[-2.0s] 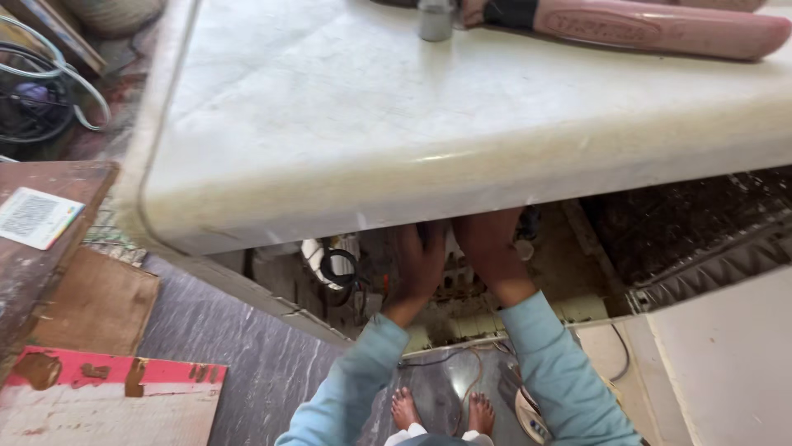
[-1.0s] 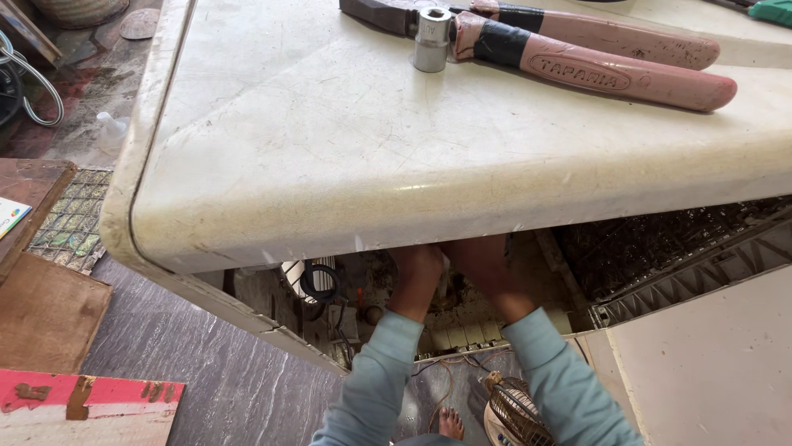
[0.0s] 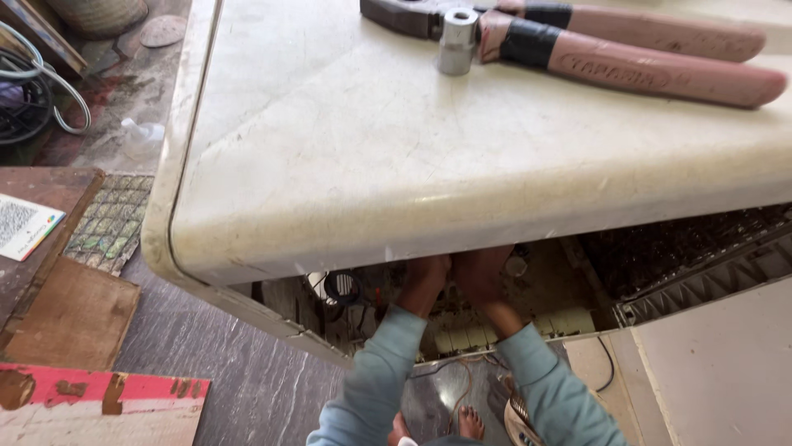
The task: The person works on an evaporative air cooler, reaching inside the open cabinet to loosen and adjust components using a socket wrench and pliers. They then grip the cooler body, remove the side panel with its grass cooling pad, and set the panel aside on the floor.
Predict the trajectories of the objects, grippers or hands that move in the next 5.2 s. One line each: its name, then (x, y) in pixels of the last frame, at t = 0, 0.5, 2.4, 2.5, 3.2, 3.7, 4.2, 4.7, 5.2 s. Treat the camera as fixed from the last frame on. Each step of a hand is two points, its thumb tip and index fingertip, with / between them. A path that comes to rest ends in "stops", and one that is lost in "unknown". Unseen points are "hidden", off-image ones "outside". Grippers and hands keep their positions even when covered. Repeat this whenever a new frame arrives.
left hand: (439, 224)/(443, 226) (418, 221)/(426, 231) (457, 312)/(535, 292) (465, 326)/(547, 309) (394, 407)/(511, 419) (426, 435)/outside outside outside outside/(536, 438)
right hand: (445, 229)/(456, 225) (466, 226)/(481, 206) outside (525, 388)/(513, 338) (535, 399)/(553, 357) outside/(554, 425) outside outside outside

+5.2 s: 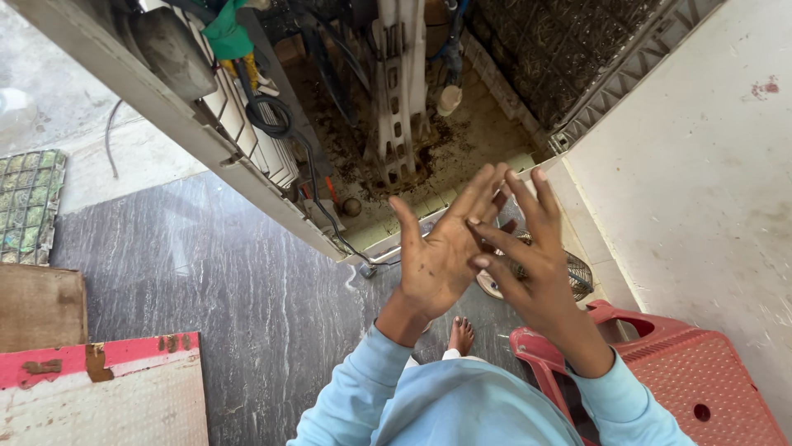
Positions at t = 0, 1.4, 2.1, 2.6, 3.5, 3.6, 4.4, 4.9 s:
left hand: (380, 200)/(489, 166) (409, 223)/(511, 194) (441, 219)/(539, 242) (427, 194)/(500, 179) (402, 187)/(446, 150) (445, 217)/(480, 185) (351, 213)/(445, 187) (332, 224)/(333, 249)
right hand: (474, 260)/(471, 230) (504, 248)/(498, 252) (499, 249)/(505, 247) (467, 272)/(480, 225) (453, 198)/(430, 148) (473, 141)/(455, 120) (487, 177)/(487, 147) (486, 232)/(474, 226)

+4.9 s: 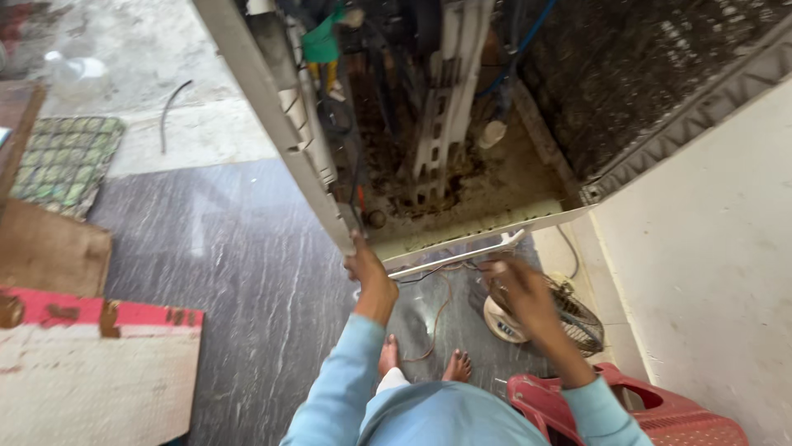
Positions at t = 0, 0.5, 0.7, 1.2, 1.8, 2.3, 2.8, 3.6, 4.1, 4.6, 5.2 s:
black power cord with white plug: (415, 278) (415, 278) (415, 278) (409, 284) (437, 405) (508, 402) (614, 243) (565, 283) (598, 289) (544, 295) (579, 311)
left hand: (353, 229)/(349, 254) (387, 214)/(370, 235) (407, 250)/(400, 219) (387, 274)/(383, 265) (401, 400)/(403, 368) (454, 442)/(453, 401) (612, 259)/(601, 257) (606, 133)/(603, 148) (586, 278)/(570, 288) (618, 223)/(614, 233) (571, 195)/(579, 226)
right hand: (503, 264)/(491, 256) (446, 275)/(443, 266) (455, 280)/(452, 271) (450, 308)/(450, 304) (549, 290)/(546, 303) (589, 235)/(584, 241) (648, 182)/(637, 192) (556, 260)/(542, 269) (665, 194)/(624, 203) (625, 246)/(574, 240) (610, 241)/(601, 249)

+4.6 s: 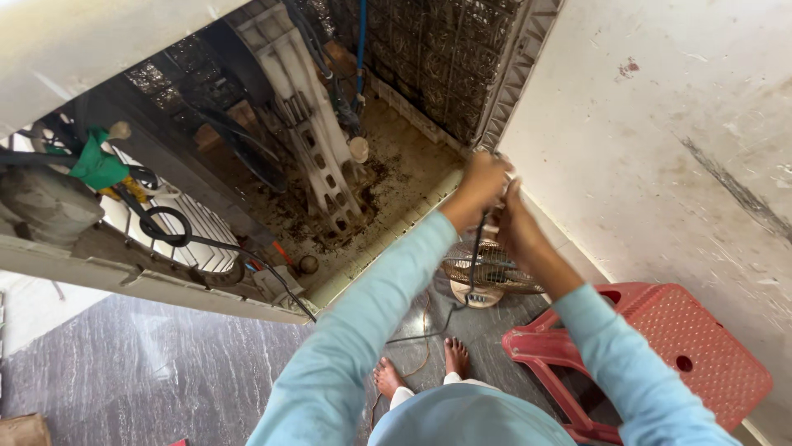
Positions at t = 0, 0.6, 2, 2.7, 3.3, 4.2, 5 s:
black power cord with white plug: (475, 254) (506, 254) outside outside (539, 103) stops
left hand: (507, 163)/(508, 172) (458, 157)/(481, 179) outside outside outside outside outside
right hand: (518, 180)/(480, 193) (505, 181)/(502, 192) outside outside outside outside unknown

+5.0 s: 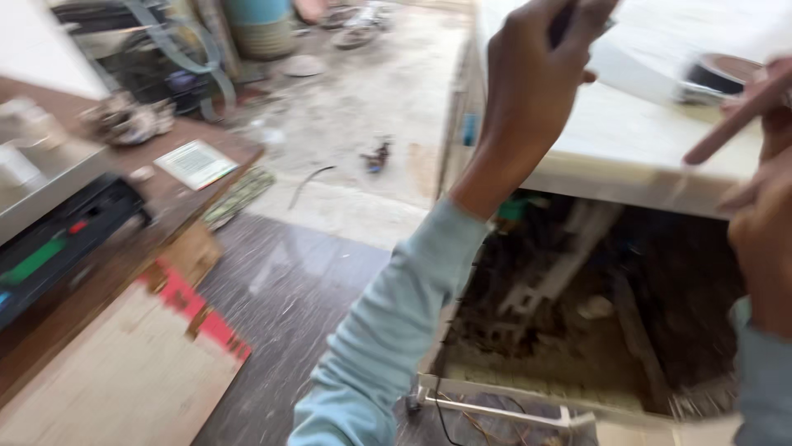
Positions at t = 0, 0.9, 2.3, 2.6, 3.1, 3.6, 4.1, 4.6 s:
pink-handled pliers with black tape: hidden (45, 199) outside stops
roll of dark tape: (724, 77) (724, 77) (724, 77) (724, 77) (696, 82) (675, 85) (683, 35) hidden
T-handle socket wrench: outside outside outside outside outside (774, 170) (785, 110) outside
left hand: (602, 23)/(586, 17) outside (113, 129)/(85, 77) (355, 188)/(359, 109) (741, 134)/(710, 103) (732, 145)/(728, 133) (714, 80)/(718, 65) outside

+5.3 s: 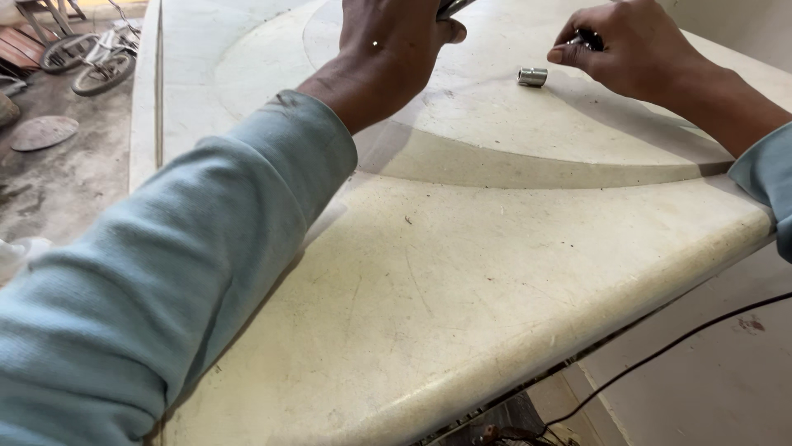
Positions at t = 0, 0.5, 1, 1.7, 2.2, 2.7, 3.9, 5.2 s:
green-handled wire stripper: (589, 40) (562, 59) (552, 55) hidden hidden outside outside outside
short steel socket: (532, 77) (542, 63) (525, 64) (543, 57) hidden hidden hidden hidden
left hand: (463, 25)/(446, 12) (459, 26)/(441, 34) (462, 31)/(456, 39) unknown
right hand: (551, 65)/(563, 52) (525, 83)/(529, 71) (528, 76)/(532, 55) (536, 67)/(557, 63) unknown

